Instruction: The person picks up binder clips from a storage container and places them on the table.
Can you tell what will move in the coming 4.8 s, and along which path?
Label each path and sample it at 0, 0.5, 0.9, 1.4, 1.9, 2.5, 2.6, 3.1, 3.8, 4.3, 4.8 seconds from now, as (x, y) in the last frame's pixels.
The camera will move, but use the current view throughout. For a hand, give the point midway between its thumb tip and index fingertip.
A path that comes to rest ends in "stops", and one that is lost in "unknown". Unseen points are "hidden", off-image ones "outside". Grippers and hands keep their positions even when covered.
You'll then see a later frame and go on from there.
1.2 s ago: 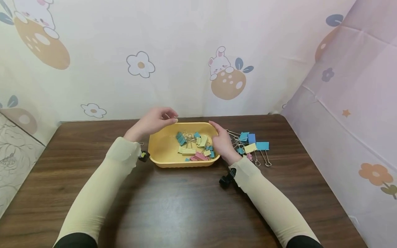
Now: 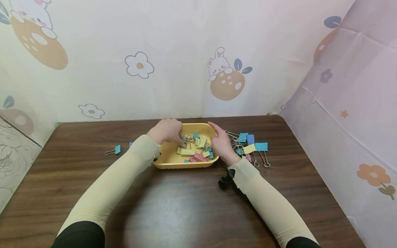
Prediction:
large teal binder clip: (182, 139) (185, 138) (187, 137) (180, 133) (151, 134) (127, 152) (126, 154) (124, 157) stops
left hand: (186, 142) (187, 142) (191, 138) (183, 135) (155, 135) (130, 152) (129, 154) (130, 158) (130, 147) (168, 146) (186, 147)

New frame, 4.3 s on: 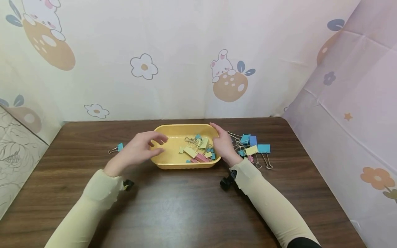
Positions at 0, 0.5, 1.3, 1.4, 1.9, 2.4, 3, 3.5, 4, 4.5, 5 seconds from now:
small yellow binder clip: (181, 150) (181, 150) (181, 149) (181, 149) (181, 150) (177, 148) (143, 142) (138, 152) stops
left hand: (171, 146) (189, 147) (186, 150) (186, 150) (186, 153) (183, 150) (149, 144) (144, 154) (143, 152) (155, 144) (185, 149)

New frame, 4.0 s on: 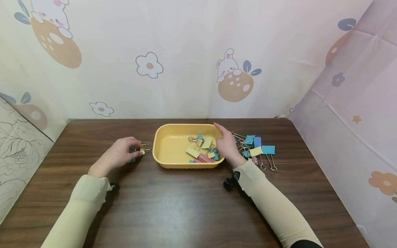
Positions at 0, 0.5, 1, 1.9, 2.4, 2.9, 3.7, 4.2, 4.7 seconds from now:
large yellow binder clip: (193, 152) (193, 152) (193, 152) (192, 153) (191, 153) (192, 147) (150, 141) (141, 164) (139, 171)
left hand: (147, 151) (159, 144) (189, 149) (195, 154) (195, 153) (194, 147) (152, 142) (142, 164) (142, 171)

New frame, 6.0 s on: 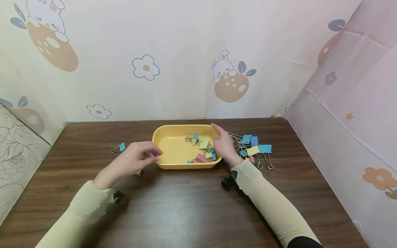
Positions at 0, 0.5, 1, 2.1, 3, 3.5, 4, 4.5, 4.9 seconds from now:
large pink binder clip: (203, 158) (203, 158) (203, 158) (204, 158) (204, 158) (204, 153) (177, 145) (135, 153) (114, 165)
left hand: (165, 159) (191, 159) (203, 160) (208, 160) (209, 160) (206, 153) (178, 146) (134, 154) (115, 166)

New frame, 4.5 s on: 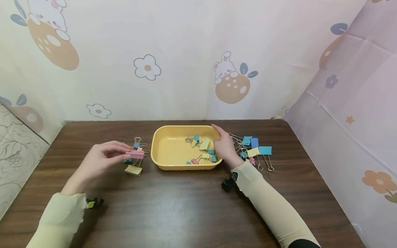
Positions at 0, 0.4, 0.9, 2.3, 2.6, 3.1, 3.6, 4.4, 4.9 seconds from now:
large pink binder clip: (135, 154) (114, 165) (114, 168) hidden (115, 168) stops
left hand: (135, 154) (115, 166) (113, 169) (171, 152) (189, 153) (202, 159) stops

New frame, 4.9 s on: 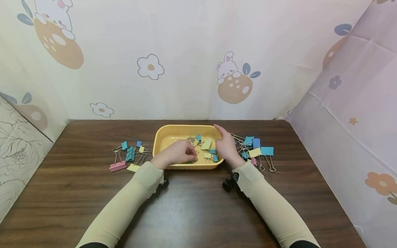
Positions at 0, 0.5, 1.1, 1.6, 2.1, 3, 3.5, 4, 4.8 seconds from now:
small pink binder clip: (195, 159) (192, 158) (192, 156) (192, 151) (166, 144) (104, 164) stops
left hand: (202, 161) (198, 159) (199, 158) (200, 152) (172, 145) (109, 164) (110, 165) (123, 154) (182, 155)

